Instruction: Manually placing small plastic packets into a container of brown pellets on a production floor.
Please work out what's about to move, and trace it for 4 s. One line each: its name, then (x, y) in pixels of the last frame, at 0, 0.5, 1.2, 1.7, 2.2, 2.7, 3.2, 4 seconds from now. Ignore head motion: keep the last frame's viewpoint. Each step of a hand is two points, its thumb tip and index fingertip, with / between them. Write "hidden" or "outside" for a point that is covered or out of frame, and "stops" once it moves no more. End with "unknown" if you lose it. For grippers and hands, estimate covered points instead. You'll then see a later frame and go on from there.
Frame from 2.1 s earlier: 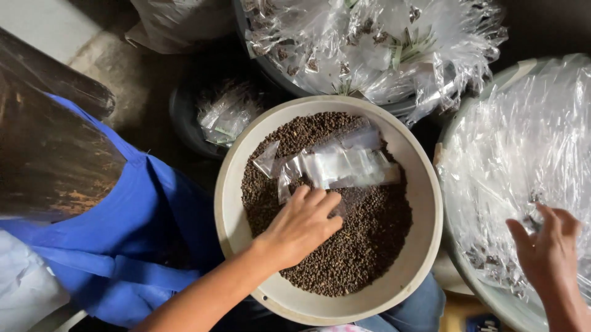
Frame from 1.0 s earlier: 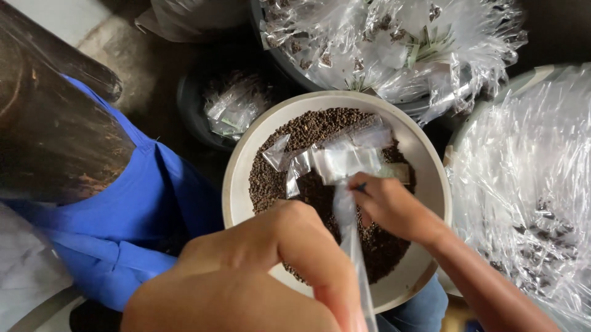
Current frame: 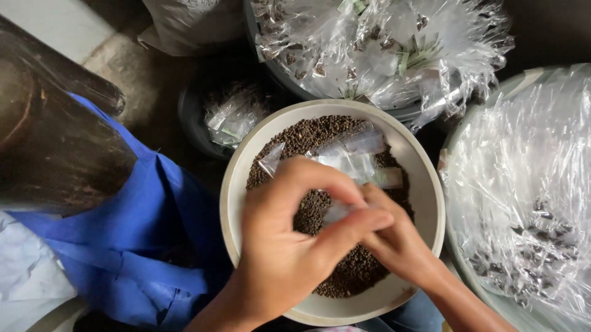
stack of empty clear plastic sleeves: (347, 164) (347, 164) (347, 164) (347, 164) (347, 164) (330, 165) (365, 173) (325, 166)
clear plastic sleeve: (340, 213) (349, 212) (377, 192) (368, 217) (343, 205) hidden hidden hidden
left hand: (380, 217)/(353, 202) (328, 167)/(331, 167) (342, 220)/(358, 226) (365, 232)/(366, 215) (320, 177)/(325, 169) (352, 171)/(369, 143) (375, 174)/(383, 153) (282, 178)/(279, 162)
right hand: (353, 235)/(349, 208) (363, 249)/(359, 247) (374, 196)/(369, 201) (369, 218)/(370, 208) (359, 235)/(356, 238) (508, 219)/(515, 204) (358, 201)/(348, 185) (385, 191)/(377, 182)

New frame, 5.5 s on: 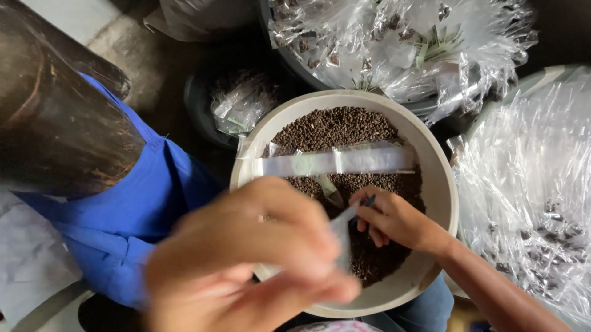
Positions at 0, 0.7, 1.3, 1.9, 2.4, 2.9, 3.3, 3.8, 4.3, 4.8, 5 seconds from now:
small blue spoon: (366, 205) (470, 187) (508, 175) (412, 179) (418, 186) (410, 201) (474, 211) (541, 222) (412, 184) (347, 210) (374, 203)
clear plastic sleeve: (341, 235) (389, 217) (417, 187) (395, 173) (390, 198) (380, 197) (373, 173) hidden hidden hidden hidden
clear plastic sleeve: hidden hidden hidden hidden hidden hidden hidden hidden (406, 174) (363, 244) (357, 256)
left hand: (354, 291)/(321, 273) (398, 220)/(385, 194) (378, 207)/(386, 224) (373, 194)/(395, 191) (383, 211)/(384, 197) (383, 186)/(382, 192) (369, 145)/(355, 138) (390, 181)/(401, 158) (411, 161)/(412, 161) (364, 275)/(305, 235) (356, 253)/(335, 239)
right hand: (359, 214)/(351, 207) (494, 191)/(464, 197) (470, 166)/(467, 164) (399, 179)/(390, 187) (397, 194)/(393, 191) (393, 190)/(387, 169) (380, 204)/(375, 203) (523, 213)/(549, 198) (412, 184)/(401, 156) (351, 233)/(340, 223) (380, 183)/(368, 198)

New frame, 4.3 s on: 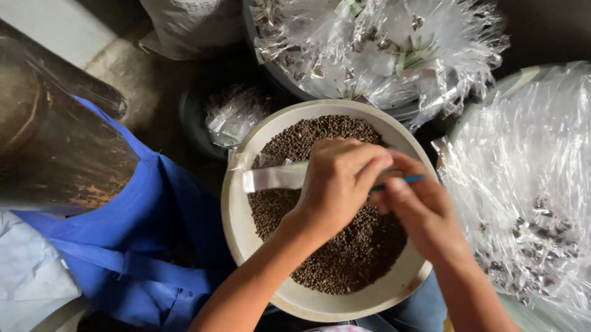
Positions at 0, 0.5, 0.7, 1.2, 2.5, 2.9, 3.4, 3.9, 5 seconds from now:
small blue spoon: (395, 183) (335, 212) (360, 203) hidden (380, 193) (383, 212) (440, 208) (491, 205) hidden
clear plastic sleeve: (386, 173) (344, 243) (338, 255) (356, 215) (354, 203) (350, 222) (390, 156) hidden hidden
clear plastic sleeve: hidden hidden hidden hidden hidden hidden hidden (379, 166) (332, 222)
left hand: (387, 160)/(388, 160) (325, 269)/(266, 235) (337, 253)/(316, 240) (367, 197)/(357, 185) (353, 180)/(349, 176) (347, 211)/(349, 205) (345, 103)/(347, 90) (387, 163)/(389, 163) (341, 232)/(325, 237)
right hand: (394, 183)/(383, 156) (340, 234)/(330, 224) (365, 184)/(355, 199) (385, 202)/(379, 178) (360, 195)/(354, 196) (365, 214)/(354, 223) (423, 219)/(419, 213) (519, 183)/(478, 194) (340, 225)/(334, 226)

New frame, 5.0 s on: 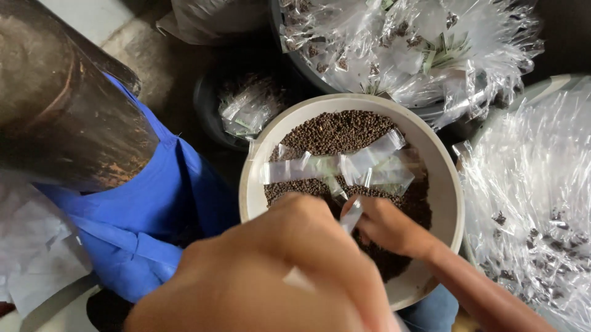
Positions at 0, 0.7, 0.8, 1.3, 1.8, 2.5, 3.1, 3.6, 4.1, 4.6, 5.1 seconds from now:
small blue spoon: hidden hidden hidden (492, 210) (428, 256) (419, 199) (419, 208) (475, 215) (527, 221) (397, 199) (369, 188)
clear plastic sleeve: (351, 219) (385, 196) (349, 209) (401, 181) (385, 232) (388, 208) (384, 203) (385, 174) hidden hidden hidden
clear plastic sleeve: hidden hidden hidden hidden hidden hidden hidden hidden (394, 166) (385, 165) (376, 172)
left hand: (377, 229)/(360, 233) (397, 203)/(378, 183) (403, 208)/(367, 188) (363, 166)/(365, 167) (370, 196)/(350, 210) (385, 198)/(395, 202) (387, 244)/(379, 208) (354, 110)/(361, 115) (397, 151)/(390, 158) (374, 160)/(365, 137) (398, 203)/(404, 194)
right hand: (353, 223)/(346, 223) (406, 206)/(391, 196) (376, 217)/(369, 207) (453, 210)/(447, 208) (393, 234)/(395, 226) (397, 196)/(399, 183) (399, 202)/(394, 201) (408, 245)/(404, 235) (557, 203)/(511, 207) (403, 188)/(398, 187) (371, 206)/(363, 196)

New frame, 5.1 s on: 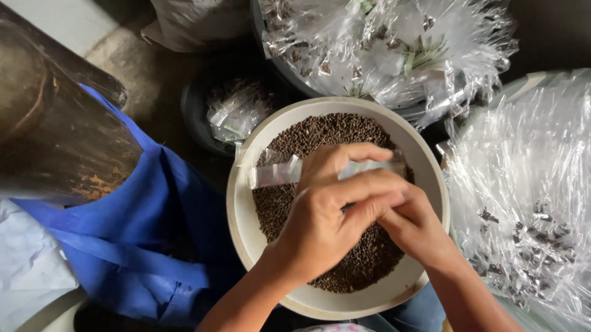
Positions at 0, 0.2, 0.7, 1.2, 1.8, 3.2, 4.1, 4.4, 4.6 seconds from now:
small blue spoon: (368, 188) (358, 185) (396, 205) (389, 232) (382, 265) hidden (356, 195) (359, 208) (399, 209)
clear plastic sleeve: (374, 172) (373, 243) (345, 252) (337, 198) (354, 210) (415, 156) hidden hidden hidden
clear plastic sleeve: hidden hidden hidden hidden hidden hidden (346, 254) (334, 249) (344, 245)
left hand: (396, 201)/(402, 192) (386, 302)/(344, 282) (374, 265)/(351, 249) (385, 200)/(344, 183) (350, 167)/(358, 156) (383, 114)/(383, 102) (370, 267)/(338, 251) (350, 252)/(327, 238) (374, 254)/(356, 238)
right hand: (369, 205)/(362, 196) (356, 207)/(338, 191) (408, 179)/(391, 196) (355, 237)/(346, 215) (374, 256)/(353, 238) (451, 215)/(454, 214) (348, 208)/(338, 205) (363, 191)/(355, 212) (402, 193)/(390, 212)

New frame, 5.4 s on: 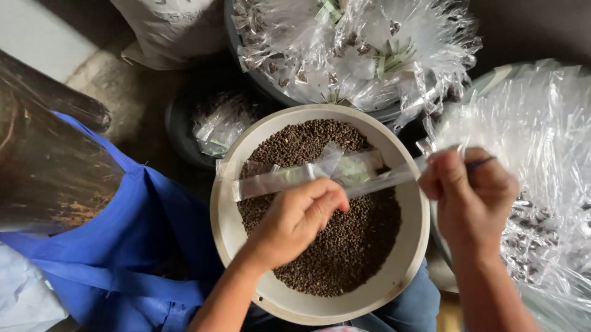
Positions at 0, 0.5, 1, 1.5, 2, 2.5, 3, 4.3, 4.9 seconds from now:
small blue spoon: (476, 163) (423, 180) (384, 193) (381, 198) (388, 209) (427, 204) (464, 200) hidden (373, 270)
clear plastic sleeve: (386, 179) (361, 189) (359, 203) (346, 206) (356, 198) (393, 151) hidden hidden hidden
clear plastic sleeve: hidden hidden hidden hidden hidden hidden (368, 165) (304, 206) (328, 206)
left hand: (336, 199)/(344, 212) (342, 212)/(359, 214) (351, 222)/(350, 202) (341, 205)/(345, 197) (350, 174)/(330, 140) (360, 120)/(349, 106) (366, 165)/(366, 167) (345, 206)/(300, 190) (314, 171)/(322, 164)
right hand: (445, 158)/(442, 175) (364, 187)/(359, 192) (362, 205)/(360, 193) (360, 198)/(356, 215) (372, 196)/(367, 193) (442, 204)/(434, 199) (479, 176)/(460, 188) (349, 221)/(343, 202) (343, 249)/(339, 238)

